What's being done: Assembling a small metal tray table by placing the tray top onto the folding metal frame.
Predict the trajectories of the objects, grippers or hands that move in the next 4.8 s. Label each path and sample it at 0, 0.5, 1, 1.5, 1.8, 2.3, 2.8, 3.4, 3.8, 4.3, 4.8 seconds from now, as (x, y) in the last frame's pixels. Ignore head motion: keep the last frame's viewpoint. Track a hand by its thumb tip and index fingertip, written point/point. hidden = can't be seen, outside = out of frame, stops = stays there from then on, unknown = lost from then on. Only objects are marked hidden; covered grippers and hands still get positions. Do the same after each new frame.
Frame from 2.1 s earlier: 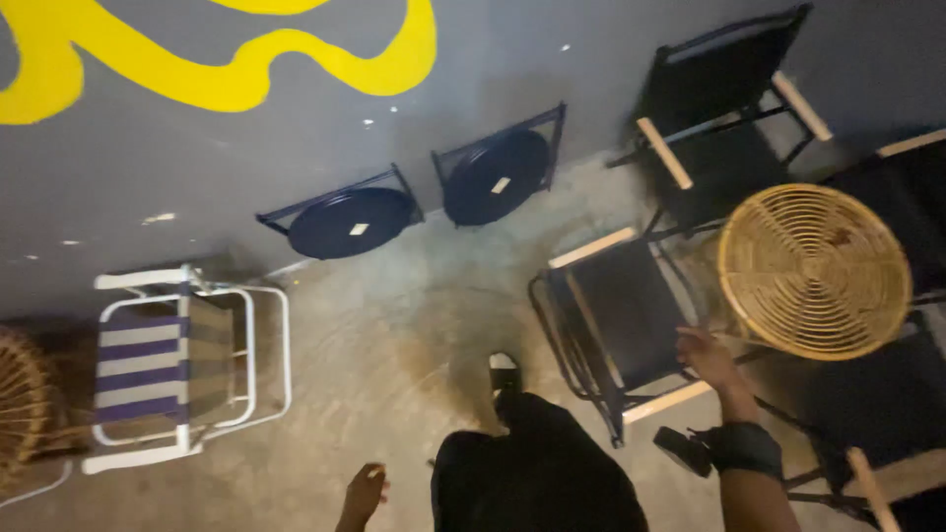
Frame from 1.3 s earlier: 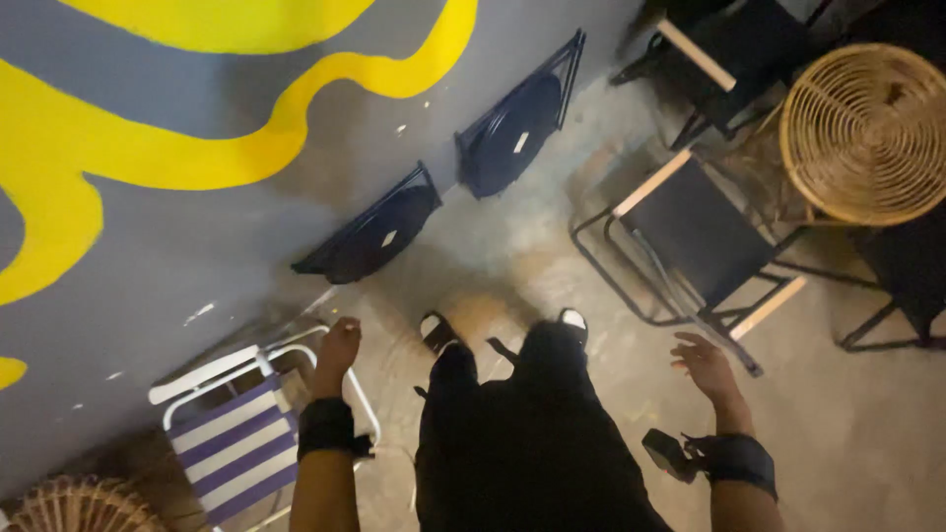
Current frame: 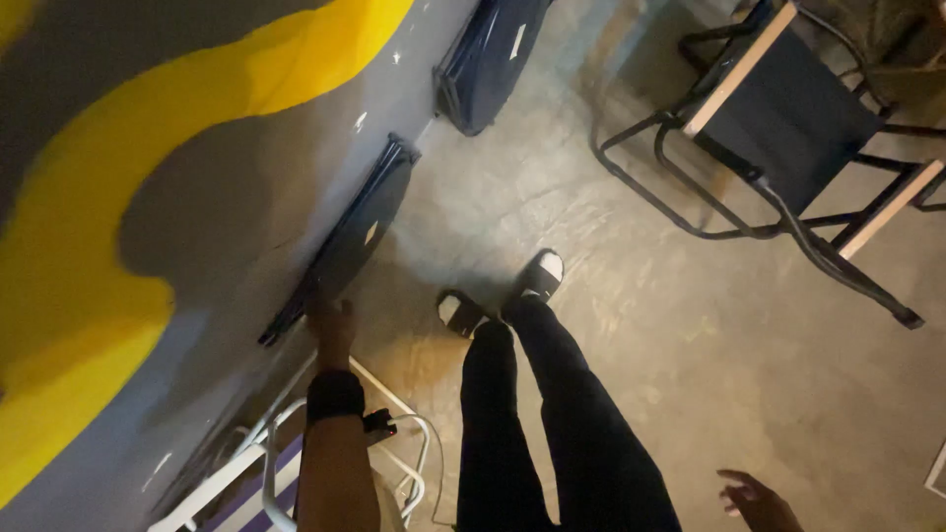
round blue metal tray top: (364, 236) (361, 236) (395, 245) (400, 274) (393, 276) (393, 315) (404, 331) (425, 330) (435, 358) (432, 376) (440, 360)
folding metal table frame: (343, 239) (343, 239) (343, 239) (343, 239) (343, 239) (387, 253) (457, 271) (491, 299) (481, 308) (486, 291) (490, 288)
left hand: (348, 299)/(316, 279) (348, 304)/(315, 290) (382, 304)/(380, 297) (385, 317)/(377, 307) (380, 316)/(375, 300) (397, 335)/(386, 320) (402, 358)/(396, 336) (417, 381)/(419, 367) (428, 404)/(422, 385) (420, 426)/(416, 411) (424, 424)/(420, 416)
right hand: (725, 485)/(721, 474) (735, 500)/(727, 488) (691, 431)/(685, 410) (497, 281)/(487, 264) (419, 243)/(388, 213) (438, 265)/(415, 242) (520, 292)/(516, 283) (547, 339)/(538, 331) (527, 362)/(534, 354) (543, 351)/(558, 321) (542, 332)/(538, 310)

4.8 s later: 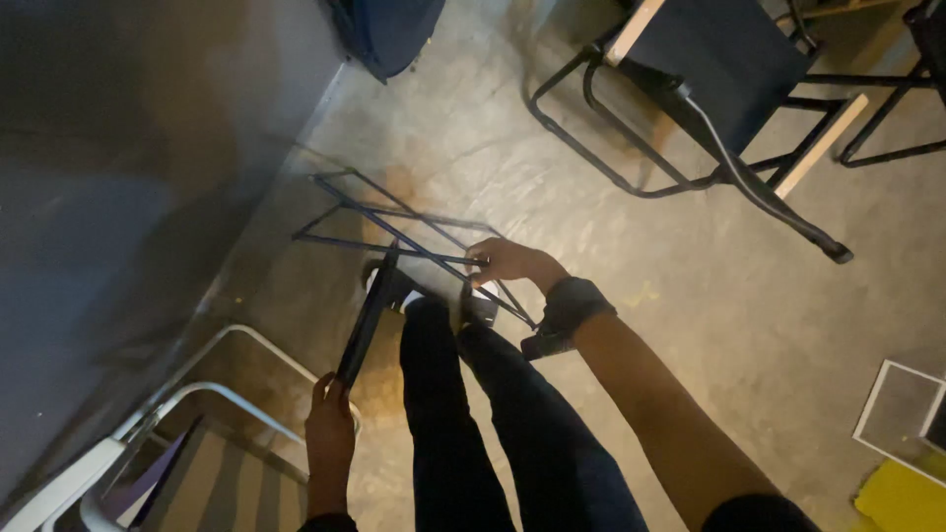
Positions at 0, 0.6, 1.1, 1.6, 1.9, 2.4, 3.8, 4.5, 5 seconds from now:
round blue metal tray top: (367, 325) (368, 329) (372, 329) (373, 330) (370, 328) (375, 319) (376, 315) (376, 313) (341, 331)
folding metal table frame: (417, 244) (452, 222) (463, 216) (490, 222) (493, 221) (490, 219) (510, 235) (520, 239) (517, 235)
right hand: (473, 289)/(470, 266) (465, 268)/(465, 234) (480, 259)/(477, 227) (500, 261)/(509, 241) (490, 263)/(510, 230) (498, 249)/(493, 222) (507, 271)/(524, 270) (502, 268)/(509, 268) (519, 260)/(524, 260)

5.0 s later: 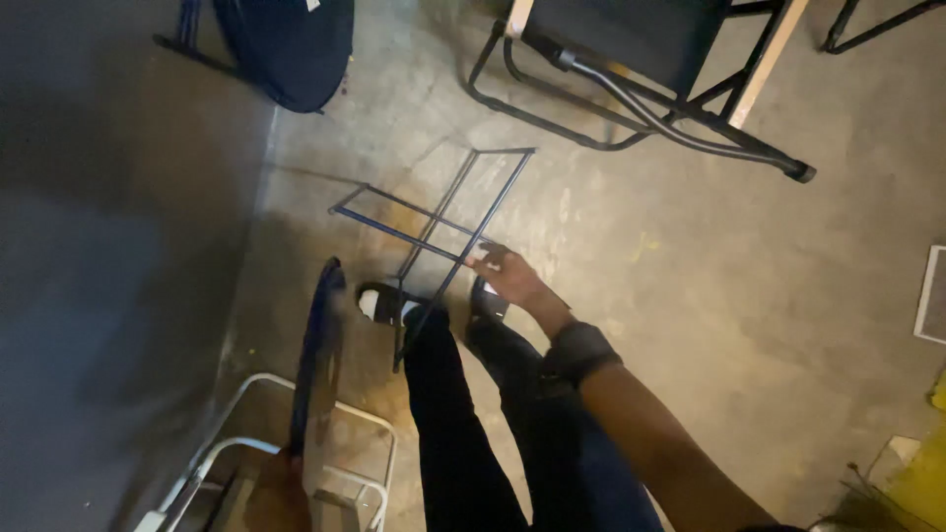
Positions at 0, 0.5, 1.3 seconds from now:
round blue metal tray top: (319, 383) (259, 430) (176, 408)
right hand: (470, 261)/(480, 257) (593, 305)/(590, 288) (526, 307)/(528, 292)

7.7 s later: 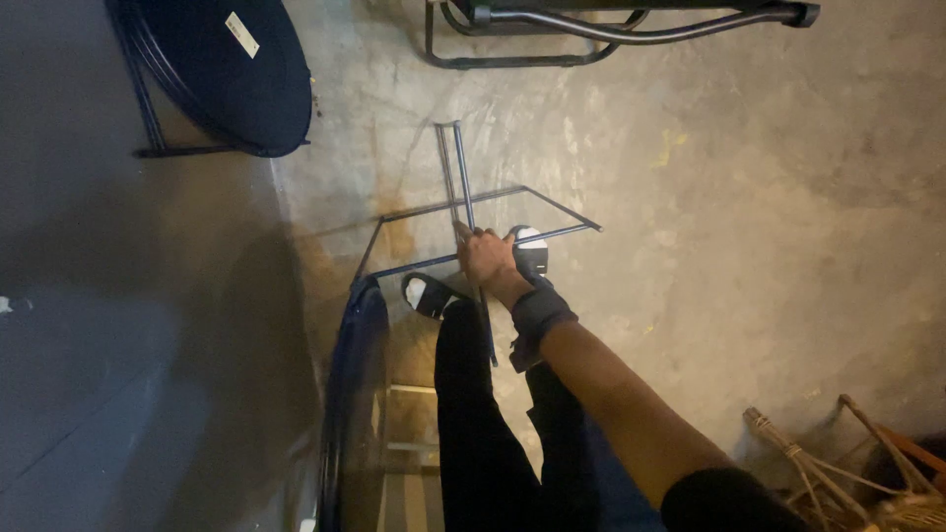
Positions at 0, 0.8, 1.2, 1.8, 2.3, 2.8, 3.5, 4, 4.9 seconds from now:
round blue metal tray top: (355, 406) (308, 410) outside hidden hidden outside outside hidden hidden
folding metal table frame: (467, 236) (422, 277) stops
left hand: (315, 480)/(305, 471) outside outside unknown
right hand: (462, 252)/(460, 220) (537, 296)/(530, 251) (501, 501)/(463, 435) unknown

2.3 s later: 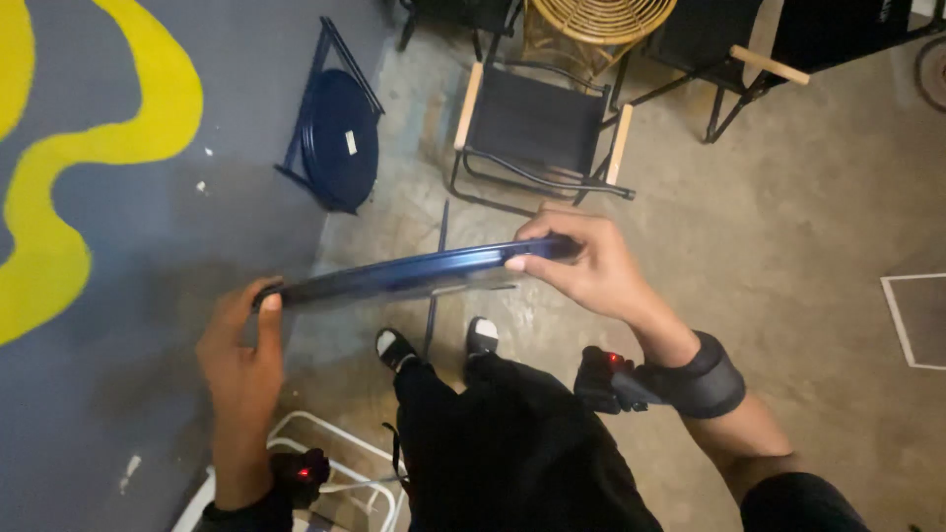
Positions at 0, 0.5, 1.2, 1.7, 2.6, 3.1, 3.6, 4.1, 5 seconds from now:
round blue metal tray top: (414, 275) (474, 287) (471, 266) (477, 212) (548, 176) (488, 227) (471, 291) (472, 363) (441, 359)
left hand: (274, 297)/(272, 285) (432, 356)/(417, 349) (487, 356)/(480, 329) (557, 380)/(549, 313) (327, 219)/(310, 195) (300, 289)/(305, 278) (310, 393)/(299, 388) (329, 441)/(323, 437) (328, 433)/(323, 420)
right hand: (517, 264)/(522, 250) (547, 226)/(547, 195) (511, 276)/(500, 239) (577, 260)/(571, 206) (813, 259)/(811, 247) (739, 238)/(749, 196) (661, 236)/(659, 215) (635, 278)/(625, 267) (562, 269)/(562, 262)

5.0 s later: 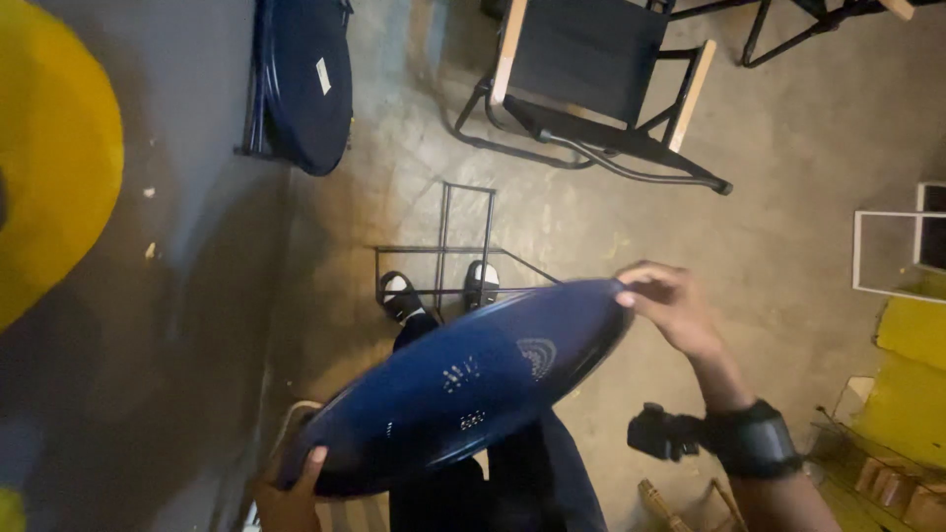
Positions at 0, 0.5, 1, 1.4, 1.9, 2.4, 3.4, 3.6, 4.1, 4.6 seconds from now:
round blue metal tray top: (458, 387) (451, 306) (449, 311) (453, 310) (450, 308) (450, 308) (456, 308) (455, 305) stops
left hand: (319, 457)/(309, 440) (355, 359)/(336, 365) (354, 357)/(329, 359) (355, 356)/(332, 356) (355, 356)/(334, 357) (352, 359)/(332, 354) (360, 360)/(342, 360) stops
right hand: (617, 298)/(615, 287) (527, 207)/(526, 200) (499, 215)/(497, 206) (496, 214)/(498, 208) (496, 213)/(496, 206) (498, 215)/(494, 208) (498, 210)/(497, 203) (496, 210)/(495, 202) stops

